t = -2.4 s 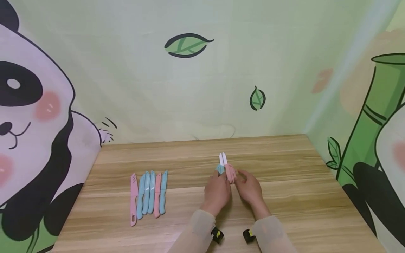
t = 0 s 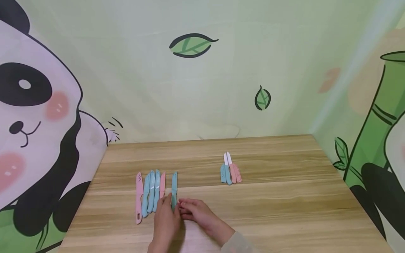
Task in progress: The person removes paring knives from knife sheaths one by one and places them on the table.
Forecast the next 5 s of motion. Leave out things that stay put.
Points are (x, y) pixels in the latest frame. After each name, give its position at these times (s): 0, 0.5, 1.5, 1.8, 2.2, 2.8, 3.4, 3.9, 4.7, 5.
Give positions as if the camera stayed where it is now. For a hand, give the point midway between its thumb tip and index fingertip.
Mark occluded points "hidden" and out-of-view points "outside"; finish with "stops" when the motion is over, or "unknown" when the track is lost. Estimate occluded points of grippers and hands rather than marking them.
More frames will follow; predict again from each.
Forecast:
blue-handled paring knife: (174, 199) (175, 198) (191, 198) (198, 198) (207, 197) (214, 199) (214, 200) (215, 203) stops
blue knife sheath: (175, 181) (173, 184) (188, 179) (195, 178) (205, 177) (214, 180) stops
left hand: (174, 192) (174, 193) (189, 193) (196, 193) (205, 194) (211, 196) (212, 196) (213, 200) stops
right hand: (180, 196) (182, 198) (193, 193) (198, 193) (205, 193) (212, 195) (212, 195) (213, 183) stops

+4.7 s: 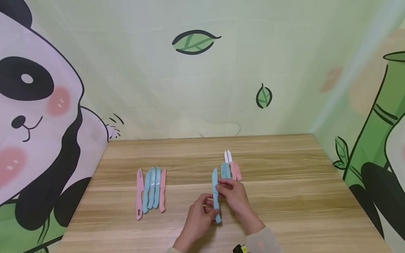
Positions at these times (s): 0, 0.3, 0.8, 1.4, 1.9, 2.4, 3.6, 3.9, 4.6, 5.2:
blue-handled paring knife: (216, 201) (215, 201) (215, 200) (215, 200) (215, 199) (215, 200) (209, 189) (207, 179) (206, 175) (206, 170)
blue knife sheath: (215, 181) (214, 180) (214, 179) (213, 176) (213, 171) (214, 166) (222, 167) (219, 176) (214, 178) (210, 177)
left hand: (214, 198) (214, 198) (213, 198) (213, 198) (213, 199) (214, 201) (207, 189) (203, 179) (206, 174) (204, 171)
right hand: (213, 179) (213, 178) (212, 177) (212, 174) (211, 170) (212, 165) (219, 167) (217, 173) (213, 175) (209, 174)

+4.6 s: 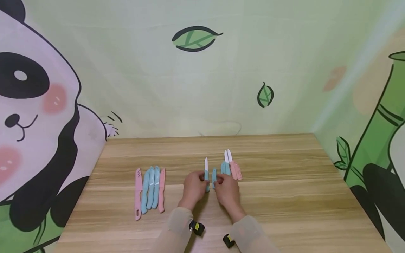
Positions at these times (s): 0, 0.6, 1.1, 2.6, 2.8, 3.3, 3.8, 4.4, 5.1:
pink-handled paring knife: (161, 195) (161, 195) (161, 195) (161, 195) (161, 195) (161, 195) (161, 195) (168, 194) (171, 197)
left hand: (205, 174) (204, 170) (202, 168) (196, 175) (194, 179) (181, 184) (169, 187) stops
right hand: (213, 175) (209, 174) (207, 172) (204, 179) (201, 184) (189, 188) (180, 188) (176, 190) (175, 194)

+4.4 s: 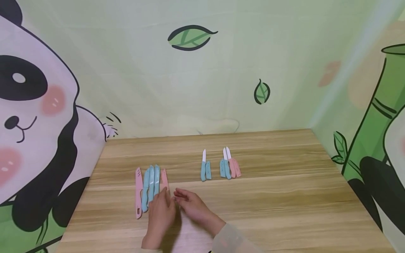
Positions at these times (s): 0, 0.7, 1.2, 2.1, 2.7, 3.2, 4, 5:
pink-handled paring knife: (167, 191) (170, 194) (174, 195) (194, 193) (201, 194) (208, 194) (210, 196) (212, 200)
pink knife sheath: (165, 177) (168, 178) (169, 179) (192, 173) (201, 174) (209, 175) (211, 176) (212, 179)
left hand: (170, 187) (170, 187) (171, 185) (190, 186) (199, 189) (205, 190) (209, 192) (208, 176)
right hand: (176, 189) (175, 192) (177, 192) (194, 187) (199, 188) (205, 189) (207, 191) (209, 192)

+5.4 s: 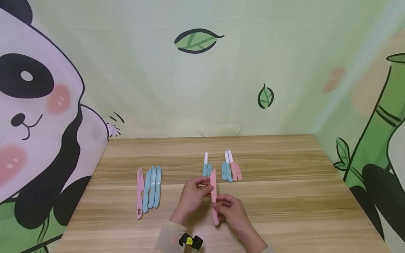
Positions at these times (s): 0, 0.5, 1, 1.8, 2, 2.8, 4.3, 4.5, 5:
pink-handled paring knife: (215, 202) (214, 203) (213, 204) (213, 208) (213, 208) (213, 213) (205, 202) (201, 197) (194, 186)
pink knife sheath: (213, 181) (213, 182) (212, 182) (212, 182) (211, 181) (211, 178) (186, 179) (185, 181) (183, 181)
left hand: (209, 178) (209, 179) (208, 179) (208, 178) (208, 177) (208, 174) (185, 175) stops
right hand: (210, 196) (210, 197) (209, 199) (208, 204) (208, 206) (208, 211) (203, 201) (199, 195) (193, 184)

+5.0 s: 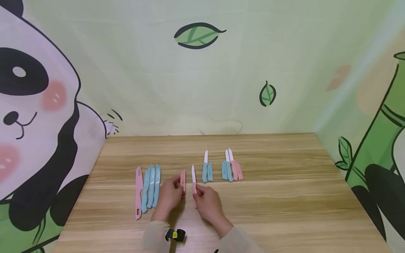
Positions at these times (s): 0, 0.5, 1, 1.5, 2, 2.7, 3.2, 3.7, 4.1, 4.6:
pink-handled paring knife: (194, 186) (192, 181) (191, 179) (190, 175) (190, 171) stops
left hand: (181, 176) (181, 176) (182, 177) (182, 179) (183, 176) (184, 172) (183, 171) (180, 176) (179, 181) (164, 187)
right hand: (193, 183) (190, 178) (190, 180) (190, 181) (190, 176) (191, 175) (191, 175) (190, 179) (184, 188) (172, 193)

